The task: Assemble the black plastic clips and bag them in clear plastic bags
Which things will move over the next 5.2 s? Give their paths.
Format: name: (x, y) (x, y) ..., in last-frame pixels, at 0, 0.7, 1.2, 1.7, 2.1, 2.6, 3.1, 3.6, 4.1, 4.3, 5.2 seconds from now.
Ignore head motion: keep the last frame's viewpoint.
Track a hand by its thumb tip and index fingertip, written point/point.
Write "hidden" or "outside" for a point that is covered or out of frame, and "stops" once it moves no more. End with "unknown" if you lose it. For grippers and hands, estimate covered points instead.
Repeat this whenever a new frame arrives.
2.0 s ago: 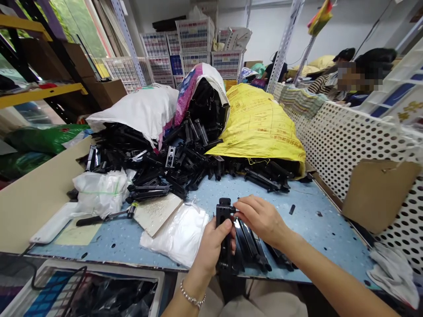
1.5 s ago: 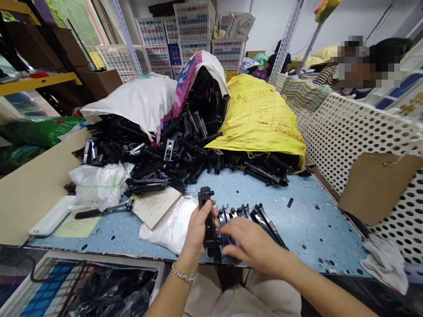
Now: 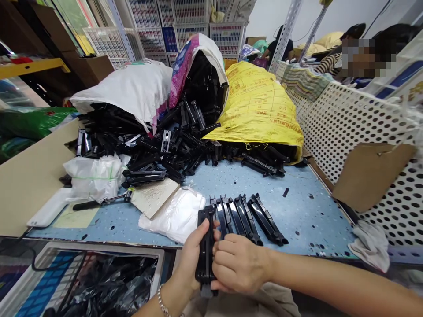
black plastic clip: (206, 250) (202, 235) (200, 229) (217, 253) (218, 239) (208, 191) (204, 196) (194, 216) (115, 280) hidden hidden
black plastic clip: (221, 217) (221, 217) (221, 217) (221, 217) (221, 217) (221, 217) (221, 217) (221, 217) (232, 216) (232, 217) (193, 198)
clear plastic bag: hidden hidden hidden hidden hidden (186, 214) (183, 213) (190, 213) (112, 275) hidden hidden
left hand: (208, 221)/(216, 227) (204, 214)/(207, 211) (209, 216)/(207, 215) (220, 225)/(235, 247) (203, 223)/(214, 236) (185, 209)/(185, 214) (172, 216)/(181, 204) (189, 248)/(203, 221) (127, 304)/(137, 305) (128, 289)/(135, 292) (178, 216)/(185, 215)
right hand: (213, 292)/(221, 276) (215, 270)/(220, 263) (234, 231)/(234, 224) (257, 236)/(250, 214) (234, 250)/(226, 233) (212, 201)/(205, 204) (206, 208)/(202, 210) (203, 223)/(199, 233) (234, 221)/(233, 216) (243, 220)/(243, 214) (198, 203)/(198, 203)

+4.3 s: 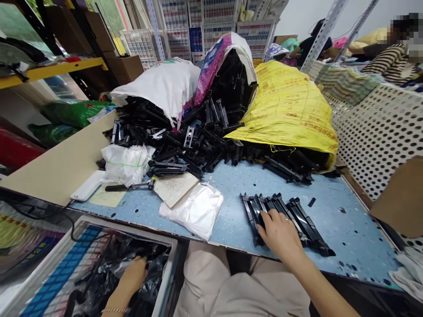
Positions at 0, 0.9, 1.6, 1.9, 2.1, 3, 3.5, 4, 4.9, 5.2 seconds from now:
black plastic clip: (252, 218) (219, 194) (214, 219) (172, 265) (152, 262) hidden hidden hidden hidden hidden
black plastic clip: (268, 205) (268, 205) (268, 205) (268, 205) (270, 217) (221, 191) (220, 221) (186, 250) hidden hidden
black plastic clip: (288, 217) (288, 217) (288, 217) (288, 217) (288, 217) (288, 217) (288, 217) (288, 217) (265, 228) (241, 203)
clear plastic bag: (197, 209) (202, 209) (213, 215) (167, 254) (150, 261) hidden hidden hidden hidden hidden
clear plastic bag: hidden hidden hidden (197, 210) (197, 210) (203, 212) (204, 205) (185, 242) (145, 263) hidden
left hand: (147, 269)/(152, 273) (197, 210)/(203, 210) (216, 256)/(236, 232) (181, 288)/(196, 265) (149, 276)/(158, 266) (200, 209)/(204, 210) (198, 218)/(208, 195) (188, 287)/(203, 271) (206, 212)/(207, 216) (202, 210)/(203, 213)
right hand: (263, 224)/(263, 218) (220, 199)/(218, 200) (221, 231)/(219, 232) (244, 237)/(236, 225) (279, 224)/(275, 212) (221, 201)/(218, 202) (226, 230)/(219, 234) (238, 240)/(229, 225) (269, 232)/(270, 229) (243, 210)/(237, 213)

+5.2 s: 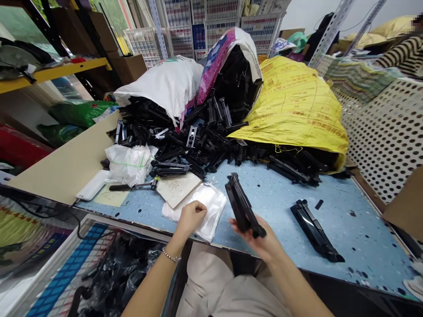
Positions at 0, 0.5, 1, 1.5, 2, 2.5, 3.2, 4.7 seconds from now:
black plastic clip: (245, 206) (226, 197) (225, 199) (217, 220) hidden hidden hidden hidden
black plastic clip: (317, 231) (317, 231) (317, 231) (317, 231) (304, 214) (275, 222) (224, 193) hidden
left hand: (204, 211)/(205, 214) (203, 211)/(200, 209) (194, 211)/(204, 203) (212, 243)/(230, 218) unknown
right hand: (247, 212)/(240, 215) (231, 207)/(228, 206) (230, 210)/(227, 209) (220, 224)/(217, 226) (290, 217)/(289, 205) (283, 233)/(281, 226) (225, 208)/(223, 207) (275, 183)/(269, 186)

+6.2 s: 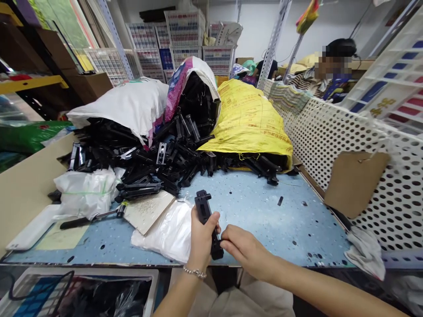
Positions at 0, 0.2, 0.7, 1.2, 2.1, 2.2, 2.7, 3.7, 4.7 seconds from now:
black plastic clip: (209, 224) (228, 230) (243, 242) stops
black plastic clip: hidden hidden (265, 181) (227, 229) (211, 219) (210, 217) (231, 238) stops
black plastic clip: hidden hidden hidden hidden hidden hidden (252, 188) (216, 233) hidden
left hand: (216, 211)/(207, 207) (225, 212)/(221, 210) (239, 214)/(234, 202) (234, 220)/(233, 217) (221, 210)/(205, 199) unknown
right hand: (222, 246)/(222, 250) (248, 184)/(243, 187) (268, 187)/(261, 193) (237, 205)/(235, 207) (224, 237)/(224, 245) (225, 222)/(227, 230) (254, 190)/(250, 186) (227, 259)/(223, 251) (246, 234)/(245, 211)

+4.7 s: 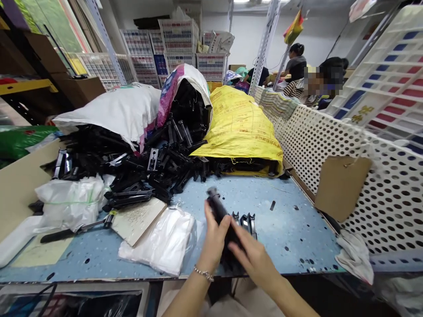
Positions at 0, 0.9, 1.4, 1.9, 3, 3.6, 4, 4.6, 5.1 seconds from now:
black plastic clip: (223, 220) (200, 241) (200, 244) (210, 258) (214, 260) (211, 263) (204, 268) (200, 268) (198, 266)
left hand: (223, 219)/(208, 203) (207, 229)/(197, 208) (204, 230)/(198, 214) (220, 258)/(207, 221) (221, 270)/(212, 229) (219, 270)/(210, 230) (217, 259)/(206, 227) (215, 252)/(204, 227) (211, 248)/(203, 228)
right hand: (238, 243)/(236, 218) (220, 229)/(218, 229) (213, 271)/(218, 260) (224, 229)/(226, 234) (232, 233)/(234, 255) (231, 238)/(228, 249) (224, 241)/(224, 234) (220, 236)/(220, 233) (217, 235)/(219, 232)

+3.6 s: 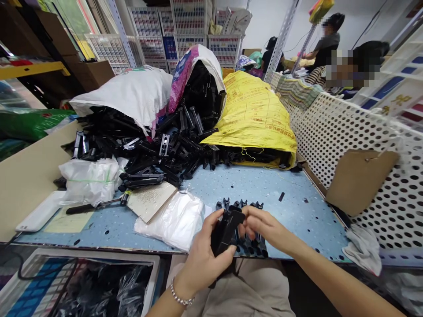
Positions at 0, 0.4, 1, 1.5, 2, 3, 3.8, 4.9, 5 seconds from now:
black plastic clip: (226, 238) (220, 242) (216, 242) (214, 240) (212, 239) (223, 239) (226, 221) (228, 199) (228, 199)
left hand: (230, 247)/(223, 211) (229, 237)/(218, 208) (228, 230)/(216, 208) (224, 227)/(215, 210) (223, 225)/(216, 211) (232, 230)/(221, 209) (224, 220)/(219, 205) (216, 204)/(219, 195) (219, 206)/(220, 202)
right hand: (244, 219)/(240, 230) (236, 221)/(236, 216) (232, 217)/(232, 215) (230, 216)/(231, 214) (233, 216)/(227, 213) (234, 214)/(233, 216) (240, 192)/(235, 188) (227, 226)/(218, 237) (231, 216)/(223, 212)

